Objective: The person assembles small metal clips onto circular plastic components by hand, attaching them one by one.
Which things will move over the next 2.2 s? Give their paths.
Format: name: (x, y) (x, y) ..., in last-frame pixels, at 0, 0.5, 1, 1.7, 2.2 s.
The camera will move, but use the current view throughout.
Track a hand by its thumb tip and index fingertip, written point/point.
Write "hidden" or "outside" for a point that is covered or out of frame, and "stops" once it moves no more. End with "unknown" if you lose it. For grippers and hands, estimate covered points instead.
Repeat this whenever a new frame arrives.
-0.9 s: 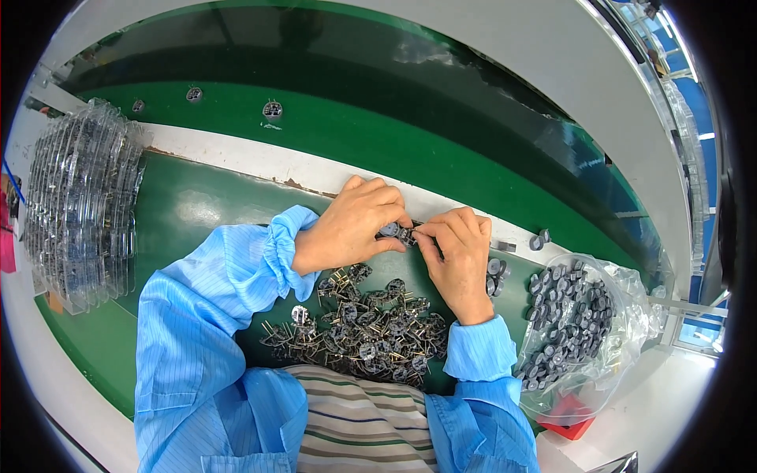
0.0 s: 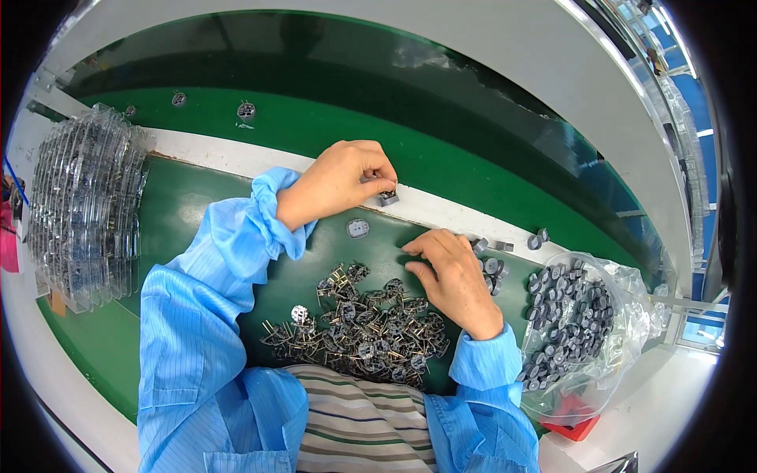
round insert with metal clips: (387, 194) (388, 192) (389, 194) (421, 230) (408, 256)
gray circular plastic cap: (388, 200) (387, 200) (406, 226) (406, 232) (399, 252)
left hand: (390, 191)/(387, 185) (381, 196)/(380, 190) (382, 207)/(383, 193) (399, 250)/(407, 221) (396, 269)/(401, 246)
right hand: (410, 272)/(408, 255) (385, 221)/(406, 189) (405, 238)/(417, 225) (434, 229)/(440, 227) (420, 255)/(423, 250)

